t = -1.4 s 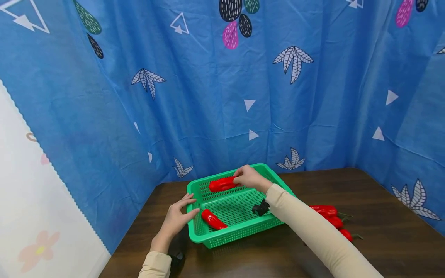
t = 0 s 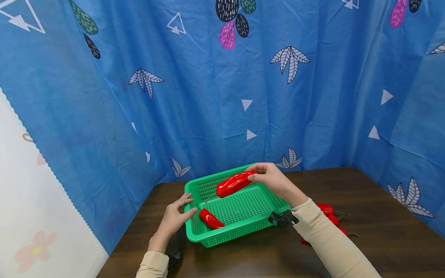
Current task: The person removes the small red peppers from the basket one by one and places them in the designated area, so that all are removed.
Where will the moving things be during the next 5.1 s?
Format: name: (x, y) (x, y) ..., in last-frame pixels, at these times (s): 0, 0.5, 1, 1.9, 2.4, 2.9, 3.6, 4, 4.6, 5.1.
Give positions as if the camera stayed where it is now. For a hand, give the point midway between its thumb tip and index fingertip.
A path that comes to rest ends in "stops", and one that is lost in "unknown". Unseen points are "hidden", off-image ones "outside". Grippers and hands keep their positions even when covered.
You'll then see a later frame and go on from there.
red pepper: (235, 184) (248, 188) (258, 189) (269, 186) (274, 191) (279, 196) (285, 203) (286, 205) (291, 214) (295, 223)
right hand: (247, 177) (260, 179) (269, 179) (281, 173) (282, 175) (284, 180) (291, 186) (290, 188) (290, 195) (287, 203)

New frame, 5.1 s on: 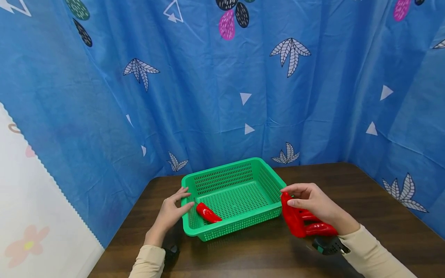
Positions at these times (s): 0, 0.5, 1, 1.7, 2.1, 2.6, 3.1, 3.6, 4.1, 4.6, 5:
red pepper: (293, 217) (305, 225) (316, 229) (320, 237) (322, 242) (325, 245) (325, 247) (326, 245) (325, 245) (321, 249) (321, 249)
right hand: (285, 198) (290, 209) (291, 215) (293, 228) (297, 235) (301, 243) (301, 246) (301, 246) (300, 243) (300, 239) (293, 233)

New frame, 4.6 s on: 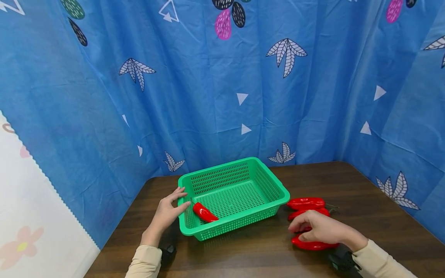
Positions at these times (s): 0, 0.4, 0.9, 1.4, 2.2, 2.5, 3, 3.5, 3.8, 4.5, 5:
right hand: (295, 238) (288, 231) (276, 226) (257, 217) (233, 200) (223, 194) (219, 190) (213, 192) (209, 195) (202, 196) (204, 199)

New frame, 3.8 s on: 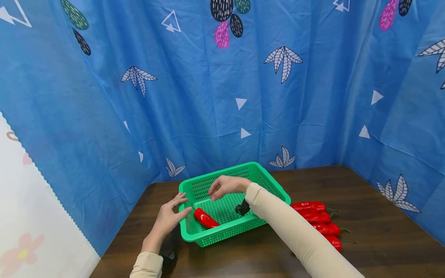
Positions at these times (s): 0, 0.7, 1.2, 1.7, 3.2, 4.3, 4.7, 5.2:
red pepper: (205, 219) (205, 219) (205, 219) (205, 219) (205, 223) (211, 222) (211, 219) (212, 212)
right hand: (209, 200) (202, 201) (204, 205) (201, 207) (200, 221) (204, 223) (203, 219) (203, 208)

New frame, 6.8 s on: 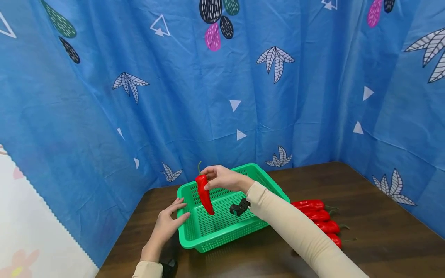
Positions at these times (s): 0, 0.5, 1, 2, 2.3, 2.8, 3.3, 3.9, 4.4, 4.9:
red pepper: (205, 195) (211, 195) (219, 194) (236, 200) (244, 205) (255, 219) (269, 231) (292, 242) (305, 248) (315, 257)
right hand: (200, 184) (210, 185) (218, 183) (241, 189) (250, 193) (262, 207) (279, 219) (303, 230) (318, 238) (331, 249)

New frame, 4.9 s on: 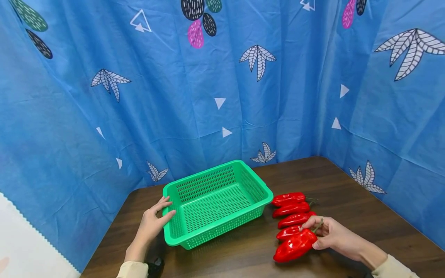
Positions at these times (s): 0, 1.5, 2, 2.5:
red pepper: (296, 246) (310, 255) (310, 252) (309, 250)
right hand: (310, 238) (328, 249) unknown

